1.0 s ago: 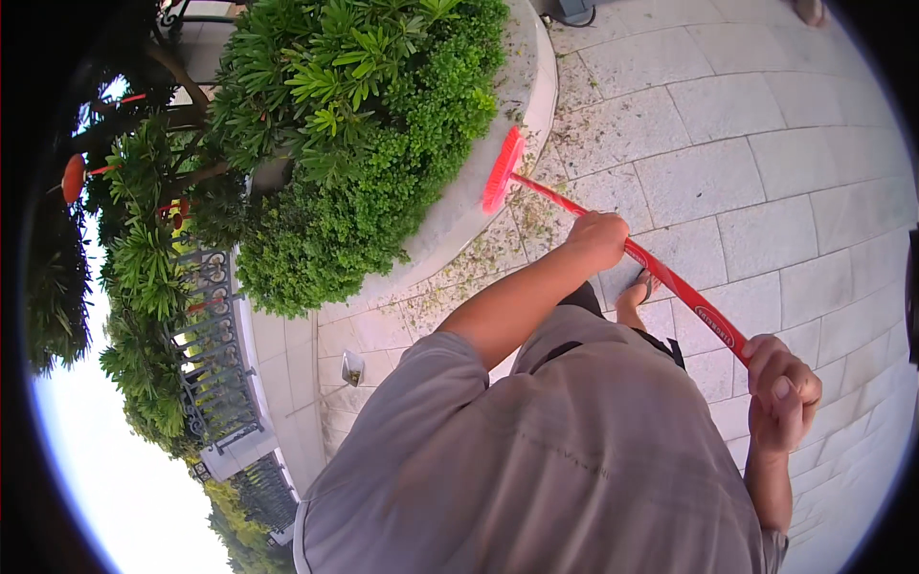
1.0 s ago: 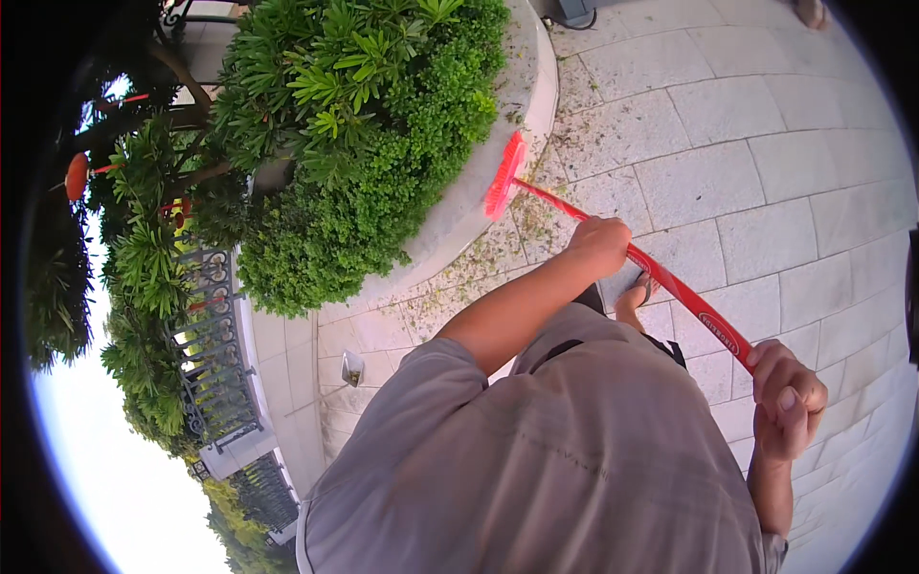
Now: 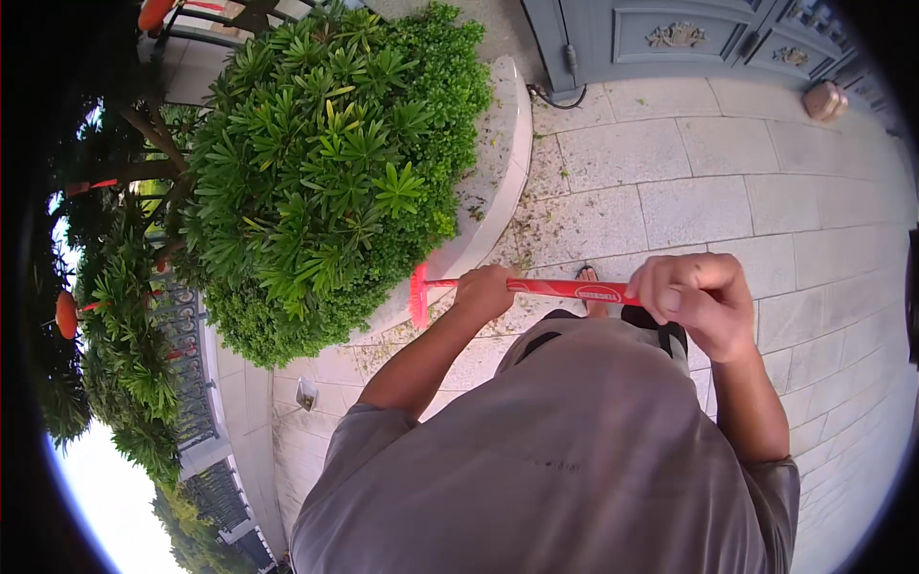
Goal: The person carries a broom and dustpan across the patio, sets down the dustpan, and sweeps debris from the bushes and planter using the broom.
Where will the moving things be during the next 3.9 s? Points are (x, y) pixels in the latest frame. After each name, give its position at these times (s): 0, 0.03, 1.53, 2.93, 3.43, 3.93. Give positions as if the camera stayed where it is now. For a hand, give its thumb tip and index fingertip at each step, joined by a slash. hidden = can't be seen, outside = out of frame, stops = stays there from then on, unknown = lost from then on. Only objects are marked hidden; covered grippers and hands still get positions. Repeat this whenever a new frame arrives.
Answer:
red broom: (508, 286) (502, 277) (539, 61) (570, 41) (602, 39) (643, 77)
left hand: (513, 289)/(514, 292) (507, 282)/(509, 282) (544, 108)/(550, 107) (565, 85)/(570, 88) (611, 107)/(613, 109) (646, 140)/(645, 143)
right hand: (665, 297)/(693, 318) (640, 279)/(669, 300) (669, 9)/(690, 19) (697, 30)/(713, 45) (804, 71)/(819, 95) (842, 115)/(853, 128)

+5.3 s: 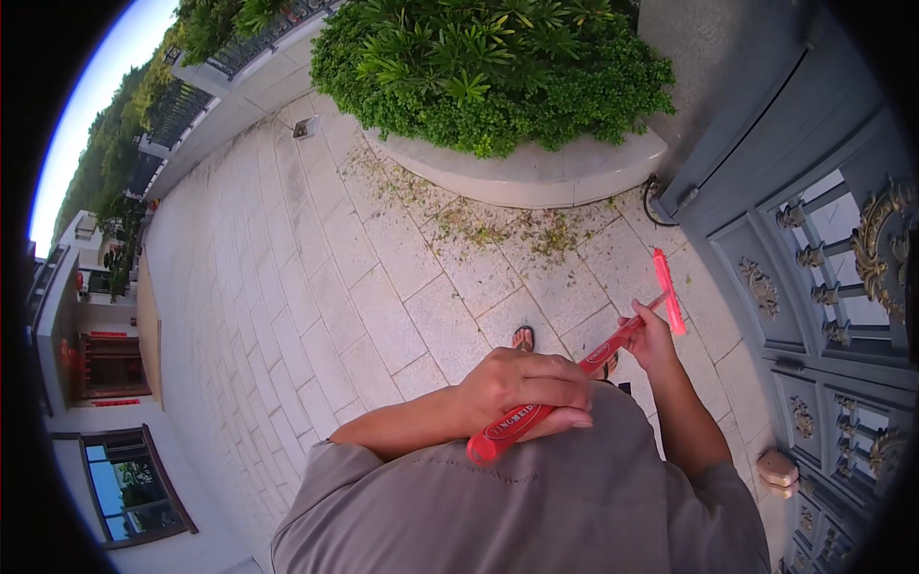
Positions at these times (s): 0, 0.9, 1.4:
red broom: (620, 337) (511, 295) (674, 345)
left hand: (583, 421)/(579, 400) (522, 371)/(509, 363) (655, 369)/(656, 362)
right hand: (636, 300)/(629, 311) (503, 282)/(505, 293) (669, 338)/(663, 347)

